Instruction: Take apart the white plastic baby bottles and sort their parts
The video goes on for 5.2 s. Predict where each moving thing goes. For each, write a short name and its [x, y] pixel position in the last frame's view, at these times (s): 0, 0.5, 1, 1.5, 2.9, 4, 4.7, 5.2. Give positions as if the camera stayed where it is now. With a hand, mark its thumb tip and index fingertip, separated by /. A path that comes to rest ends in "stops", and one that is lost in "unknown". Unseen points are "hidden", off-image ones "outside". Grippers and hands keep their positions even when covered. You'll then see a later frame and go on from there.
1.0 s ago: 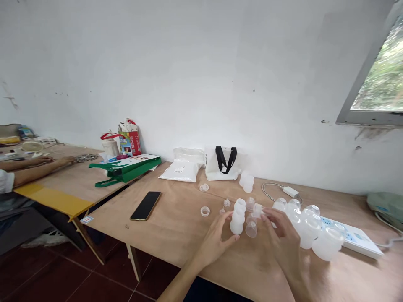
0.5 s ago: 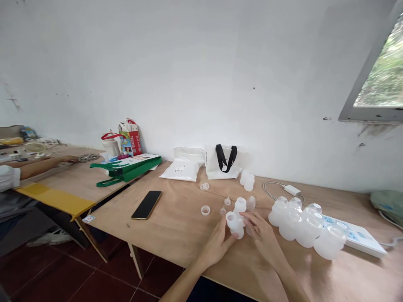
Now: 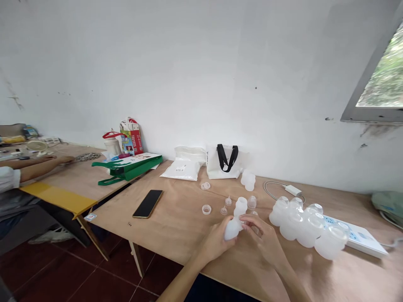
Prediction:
screw ring with nipple: [241, 223] [244, 230] [242, 230] [241, 232] [239, 228] [242, 233] [240, 227] [237, 222]
left hand: [235, 239]/[237, 222] [239, 245]/[239, 224] [238, 247]/[239, 226] [238, 249]/[236, 232] [238, 246]/[233, 235] [241, 250]/[237, 233] [235, 242]/[230, 232] [237, 240]/[230, 230]
right hand: [244, 224]/[240, 220] [245, 227]/[244, 230] [245, 231]/[240, 230] [244, 232]/[241, 234] [245, 232]/[240, 230] [245, 228]/[250, 241] [240, 223]/[245, 236] [250, 218]/[254, 233]

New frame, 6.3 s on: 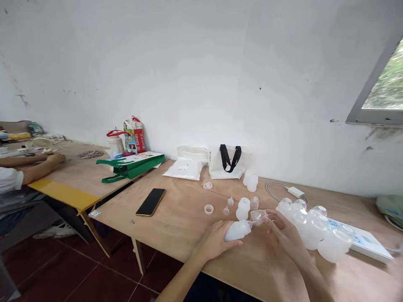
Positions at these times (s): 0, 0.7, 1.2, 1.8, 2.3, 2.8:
screw ring with nipple: [247, 226] [247, 226] [246, 232] [241, 232] [249, 224] [242, 223]
clear bottle cap: [258, 217] [263, 214] [254, 231] [248, 234] [258, 222] [242, 220]
left hand: [243, 246]/[240, 226] [244, 246]/[239, 231] [244, 249]/[239, 230] [239, 237]/[235, 230] [239, 231]/[237, 220] [245, 246]/[245, 234]
right hand: [263, 218]/[260, 214] [273, 216]/[266, 210] [253, 234]/[248, 227] [241, 240]/[232, 229] [249, 223]/[248, 217] [238, 232]/[237, 223]

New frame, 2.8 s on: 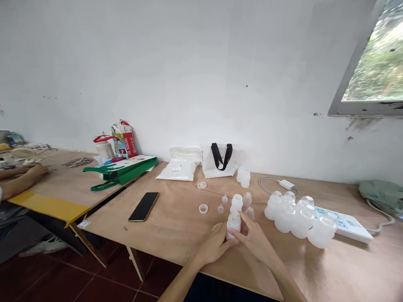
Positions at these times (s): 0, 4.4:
white plastic baby bottle: [233, 229] [312, 243]
screw ring with nipple: [235, 220] [319, 232]
clear bottle cap: [235, 217] [320, 230]
right hand: [231, 230]/[230, 220] [326, 223]/[327, 214]

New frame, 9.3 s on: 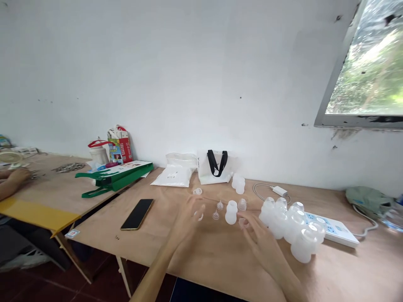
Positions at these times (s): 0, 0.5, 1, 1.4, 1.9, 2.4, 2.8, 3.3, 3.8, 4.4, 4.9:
translucent screw ring: [199, 216] [203, 223] [208, 231] [212, 238] [213, 237] [215, 235] [223, 239] [225, 240] [228, 240] [227, 237] [228, 236]
clear silicone nipple: [215, 216] [215, 216] hidden hidden hidden [222, 243] [223, 240] [226, 240] [228, 240] [227, 237] [228, 235]
left hand: [200, 204]/[203, 199] [211, 224]/[220, 210] [211, 230]/[221, 228] [215, 250]/[222, 228] [215, 248]/[218, 237] [222, 242]/[218, 235] [228, 248]/[230, 236] [229, 254]/[237, 236] [231, 248]/[233, 234] [230, 244]/[231, 228] [230, 243]/[231, 227]
right hand: [245, 226]/[238, 217] [231, 235]/[224, 234] [227, 241]/[221, 243] [224, 247]/[215, 237] [225, 238]/[219, 232] [224, 239]/[223, 243] [224, 238]/[226, 237] [226, 241]/[225, 239] [226, 237]/[225, 237] [224, 234]/[222, 232] [226, 230]/[224, 232]

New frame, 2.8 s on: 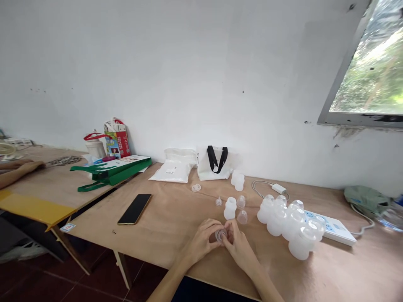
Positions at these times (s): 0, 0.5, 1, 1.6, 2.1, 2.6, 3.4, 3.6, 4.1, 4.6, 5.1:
translucent screw ring: [220, 235] [223, 235] [226, 236] [225, 233] [226, 231] [223, 232] [221, 232] [219, 231] [219, 229] [226, 233] [226, 242]
left hand: [226, 244]/[228, 232] [227, 249]/[235, 232] [229, 244]/[232, 230] [228, 240]/[229, 224] [228, 239]/[230, 223] [221, 228]/[225, 223] [221, 233]/[224, 227] [219, 231]/[223, 224] [220, 230]/[220, 215] [221, 234]/[221, 212] [239, 219]/[235, 205]
right hand: [222, 234]/[224, 232] [225, 237]/[223, 235] [225, 232]/[223, 232] [222, 230]/[221, 228] [224, 226]/[223, 228] [226, 226]/[221, 231] [223, 233]/[219, 232] [220, 233]/[215, 228] [223, 229]/[215, 222] [227, 234]/[220, 231] [223, 241]/[221, 246]

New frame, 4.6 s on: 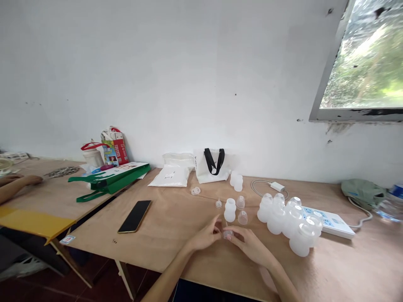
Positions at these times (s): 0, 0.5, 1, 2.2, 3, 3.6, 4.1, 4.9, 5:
white plastic baby bottle: [230, 210] [231, 210] hidden [225, 241] [214, 228] [213, 229] [214, 230] [216, 232] [217, 232]
translucent screw ring: [227, 234] [228, 243] [246, 213] [238, 235] [229, 226] stops
clear silicone nipple: [227, 234] [227, 242] [247, 211] [241, 234] [233, 226] [233, 226] [234, 226] hidden hidden
left hand: [222, 236]/[222, 214] [239, 220]/[236, 206] unknown
right hand: [228, 235]/[221, 232] [225, 242]/[223, 248] [248, 211]/[249, 199] [237, 240]/[233, 231] [231, 235]/[225, 221] [231, 232]/[225, 221] [230, 232]/[224, 222] [231, 228]/[224, 219] [231, 227]/[225, 218]

